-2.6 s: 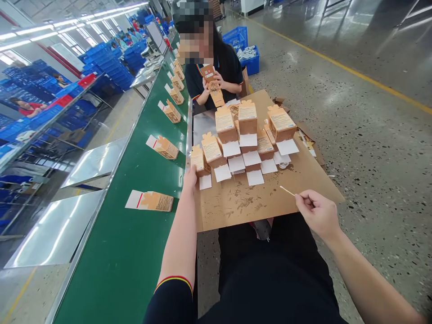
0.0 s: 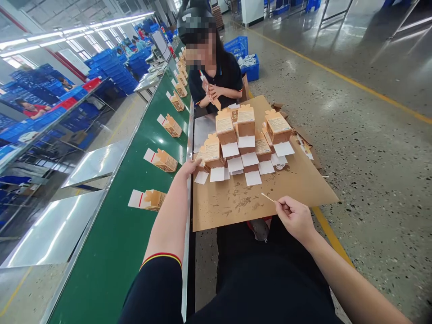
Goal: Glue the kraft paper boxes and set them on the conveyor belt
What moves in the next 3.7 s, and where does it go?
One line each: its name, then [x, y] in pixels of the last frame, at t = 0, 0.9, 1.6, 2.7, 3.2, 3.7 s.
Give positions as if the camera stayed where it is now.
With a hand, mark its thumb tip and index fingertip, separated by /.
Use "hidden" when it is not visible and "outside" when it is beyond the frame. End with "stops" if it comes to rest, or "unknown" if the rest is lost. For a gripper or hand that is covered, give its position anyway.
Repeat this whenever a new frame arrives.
cotton glue swab: [269, 198] [234, 217] [252, 207] [295, 166] [285, 164] [287, 169]
kraft paper box: hidden [204, 199] [216, 204] [167, 149] stops
kraft paper box: hidden hidden [205, 152] [205, 152] [205, 155] [189, 185]
right hand: [275, 201]/[281, 213] [238, 218]/[243, 226] [260, 210]/[264, 222] [301, 170]/[308, 178] [290, 165]/[291, 170] [288, 175]/[292, 183]

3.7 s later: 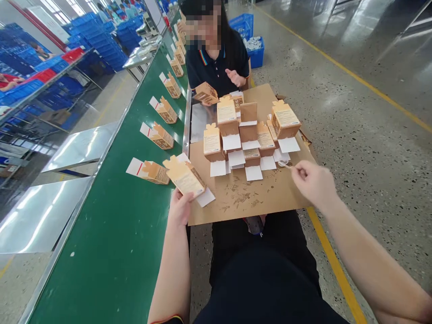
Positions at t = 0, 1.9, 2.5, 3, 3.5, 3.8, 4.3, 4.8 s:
cotton glue swab: [288, 167] [280, 193] [296, 187] [286, 162] [268, 182] [228, 213] [247, 202] [258, 206]
kraft paper box: [186, 178] [148, 172] stops
kraft paper box: [206, 94] [206, 94] [194, 147] [181, 189] [195, 190] [198, 191] [210, 199] [171, 205]
left hand: [193, 190]/[188, 181] [153, 217]/[129, 226] [195, 149]/[191, 150] [186, 195]/[180, 183] [202, 196]/[193, 189] [206, 196]/[196, 189] [224, 206]/[200, 201] [191, 201]/[162, 205]
right hand: [288, 172]/[291, 181] [285, 198]/[289, 209] [302, 192]/[305, 203] [288, 165]/[294, 169] [273, 187]/[277, 194] [233, 214]/[237, 223] [254, 206]/[258, 216] [263, 209]/[269, 221]

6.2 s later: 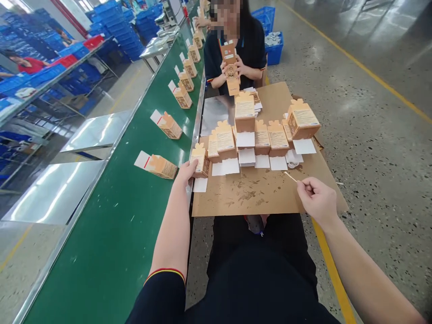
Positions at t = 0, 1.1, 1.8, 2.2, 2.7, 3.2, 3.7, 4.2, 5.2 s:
cotton glue swab: [292, 177] [251, 204] [266, 200] [285, 191] [298, 167] [300, 163] [235, 208] [259, 200] [258, 191]
kraft paper box: [199, 162] [218, 192] [165, 195] [179, 107] stops
kraft paper box: [231, 68] [231, 68] [231, 68] [231, 68] [200, 144] [190, 177] [210, 185] [223, 194] hidden
left hand: [196, 159]/[193, 161] [226, 201]/[206, 193] [180, 193]/[151, 196] [166, 200]/[140, 204] [200, 147]/[197, 150] [198, 186]/[191, 177] [218, 193]/[205, 182] [229, 203]/[210, 196] unknown
right hand: [295, 181]/[303, 194] [258, 208]/[260, 220] [272, 204]/[276, 216] [290, 196]/[292, 208] [303, 170]/[309, 177] [299, 166]/[304, 172] [241, 210]/[243, 219] [264, 204]/[267, 214] [264, 194]/[271, 205]

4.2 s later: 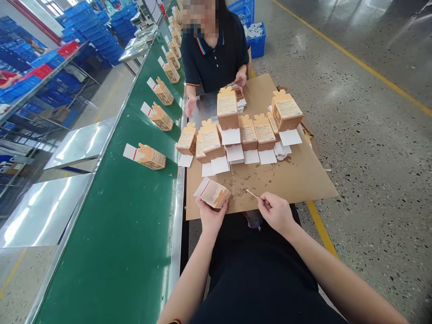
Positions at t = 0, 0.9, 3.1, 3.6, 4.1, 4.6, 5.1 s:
cotton glue swab: [254, 194] [252, 186] [328, 190] [318, 188] [314, 183] [293, 157] [286, 155]
kraft paper box: [213, 193] hidden [141, 161] [145, 147] stops
kraft paper box: hidden hidden [188, 137] [188, 137] [183, 135] [164, 171] [210, 184]
right hand: [259, 198]/[263, 208] [258, 188]/[266, 199] [332, 198]/[337, 207] [322, 196]/[324, 205] [320, 190]/[322, 200] [295, 160]/[304, 167] [293, 156]/[297, 160]

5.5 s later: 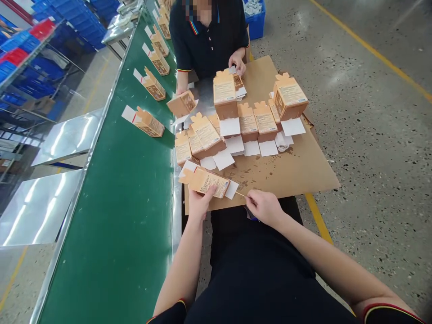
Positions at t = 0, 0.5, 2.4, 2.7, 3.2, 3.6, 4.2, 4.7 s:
cotton glue swab: [241, 194] [255, 185] [294, 175] [293, 173] [285, 146] [277, 159] [245, 188] [261, 190]
kraft paper box: [205, 181] [217, 186] [123, 178] stops
kraft paper box: [182, 103] [182, 103] hidden [184, 125] [198, 183] [200, 183] [208, 187] [175, 200]
left hand: [217, 185]/[204, 176] [229, 191]/[206, 180] unknown
right hand: [248, 198]/[252, 207] [261, 188]/[265, 197] [301, 179]/[303, 192] [300, 178]/[301, 190] [288, 148]/[296, 152] [287, 156]/[293, 164] [252, 192]/[256, 200] [266, 194]/[272, 204]

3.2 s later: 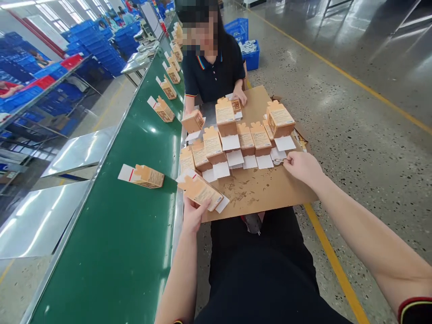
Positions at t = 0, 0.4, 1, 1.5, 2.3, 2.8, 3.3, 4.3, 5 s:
cotton glue swab: [281, 160] [275, 172] [245, 200] [260, 203] [288, 191] [296, 192] [238, 209] [255, 196] [279, 184]
kraft paper box: [201, 192] [203, 192] [210, 195] [181, 205] [154, 156] stops
kraft paper box: [193, 121] [193, 121] [193, 121] [193, 121] [193, 121] [176, 157] [200, 193] [217, 197] [143, 199]
left hand: [209, 199]/[195, 185] [217, 200]/[204, 190] [221, 205]/[204, 193] [196, 207]/[173, 203] [164, 174]/[160, 171] [177, 162]/[175, 159] [211, 200]/[199, 191] [228, 207]/[212, 198] [161, 216]/[133, 222]
right hand: [284, 162]/[291, 166] [284, 169]/[289, 177] [251, 204]/[256, 213] [265, 206]/[272, 217] [294, 196]/[298, 207] [302, 197]/[304, 208] [246, 212]/[251, 221] [262, 200]/[267, 212] [284, 189]/[290, 199]

